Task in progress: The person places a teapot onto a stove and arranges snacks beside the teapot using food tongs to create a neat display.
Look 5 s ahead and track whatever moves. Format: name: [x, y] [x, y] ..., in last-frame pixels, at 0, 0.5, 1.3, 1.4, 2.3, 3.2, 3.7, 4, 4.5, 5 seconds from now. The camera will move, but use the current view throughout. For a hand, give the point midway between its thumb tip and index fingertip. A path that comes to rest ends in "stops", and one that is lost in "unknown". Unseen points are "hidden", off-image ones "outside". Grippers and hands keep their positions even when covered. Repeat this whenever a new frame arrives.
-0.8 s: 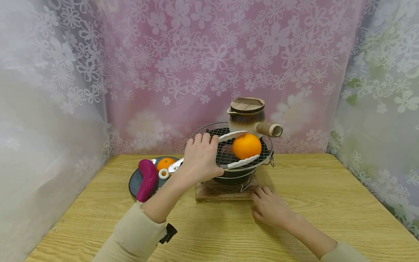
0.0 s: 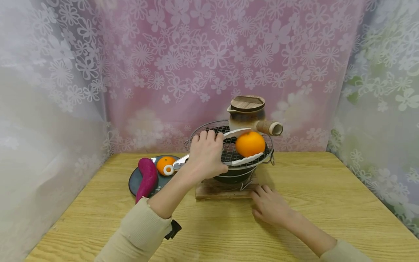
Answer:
white-tipped metal food tongs: [217, 151] [217, 151] [218, 152] [218, 152] [215, 157] [191, 154] [169, 154] [159, 154] [148, 159] [145, 164]
left hand: [228, 151] [229, 152] [229, 153] [229, 152] [225, 157] [203, 150] [183, 148] [172, 147] [158, 154] [155, 162]

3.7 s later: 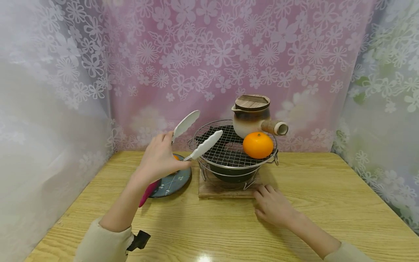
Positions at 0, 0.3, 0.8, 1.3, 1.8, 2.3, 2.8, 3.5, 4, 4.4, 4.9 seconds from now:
white-tipped metal food tongs: [174, 153] [164, 152] [152, 157] [149, 162] [149, 168] [147, 170] [148, 172] stops
left hand: [187, 147] [176, 146] [162, 153] [159, 160] [160, 166] [161, 167] [160, 171] stops

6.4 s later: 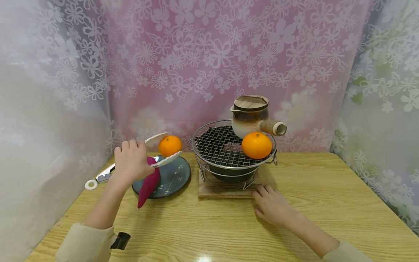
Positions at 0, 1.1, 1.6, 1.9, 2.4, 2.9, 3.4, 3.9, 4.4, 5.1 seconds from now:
white-tipped metal food tongs: [136, 161] [147, 151] [160, 152] [165, 153] [172, 156] [178, 157] [182, 157] [186, 158] [189, 158] [191, 159]
orange: [170, 147] [184, 136] [198, 138] [203, 141] [210, 145] [215, 147] [220, 147] [224, 150] [226, 150] [228, 152]
left hand: [153, 155] [163, 146] [175, 148] [179, 149] [186, 152] [192, 154] [196, 154] [199, 156] [202, 155] [204, 156]

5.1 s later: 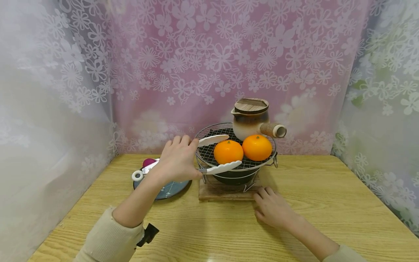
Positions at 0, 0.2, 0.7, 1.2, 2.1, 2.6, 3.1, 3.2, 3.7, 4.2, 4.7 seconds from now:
white-tipped metal food tongs: [192, 160] [192, 160] [193, 161] [180, 159] [155, 157] [141, 163] [134, 170] [133, 171] [131, 179] [130, 185] [132, 190]
left hand: [205, 157] [205, 158] [205, 160] [195, 157] [170, 156] [155, 160] [149, 171] [148, 172] [145, 180] [144, 184] [145, 190]

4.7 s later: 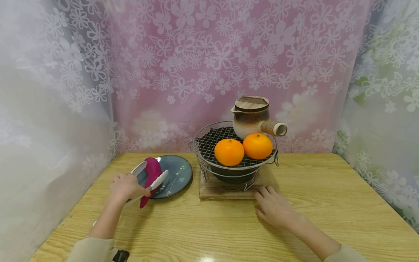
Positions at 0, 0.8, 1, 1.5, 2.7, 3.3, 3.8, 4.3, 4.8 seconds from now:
white-tipped metal food tongs: [132, 189] [131, 194] [132, 194] [131, 193] [131, 187] [131, 182] [133, 172] [137, 162] [144, 153]
purple sweet potato: [153, 178] [153, 178] [152, 176] [152, 174] [156, 166] [157, 159] [161, 151] [167, 142] [176, 134]
left hand: [146, 189] [147, 195] [146, 195] [143, 193] [143, 187] [145, 182] [147, 173] [151, 164] [160, 158]

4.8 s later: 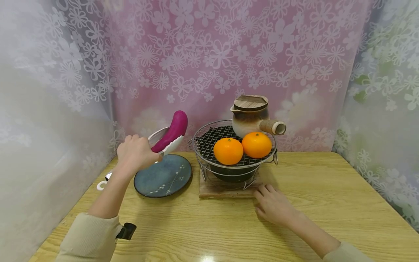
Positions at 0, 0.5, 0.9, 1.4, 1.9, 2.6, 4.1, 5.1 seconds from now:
white-tipped metal food tongs: [143, 152] [152, 146] [158, 142] [167, 138] [172, 136] [184, 134] [197, 134] [201, 135]
purple sweet potato: [173, 133] [181, 129] [188, 126] [195, 124] [199, 122] [209, 121] [217, 123] [220, 124]
left hand: [159, 157] [165, 151] [172, 148] [180, 145] [185, 141] [198, 138] [212, 137] [215, 137]

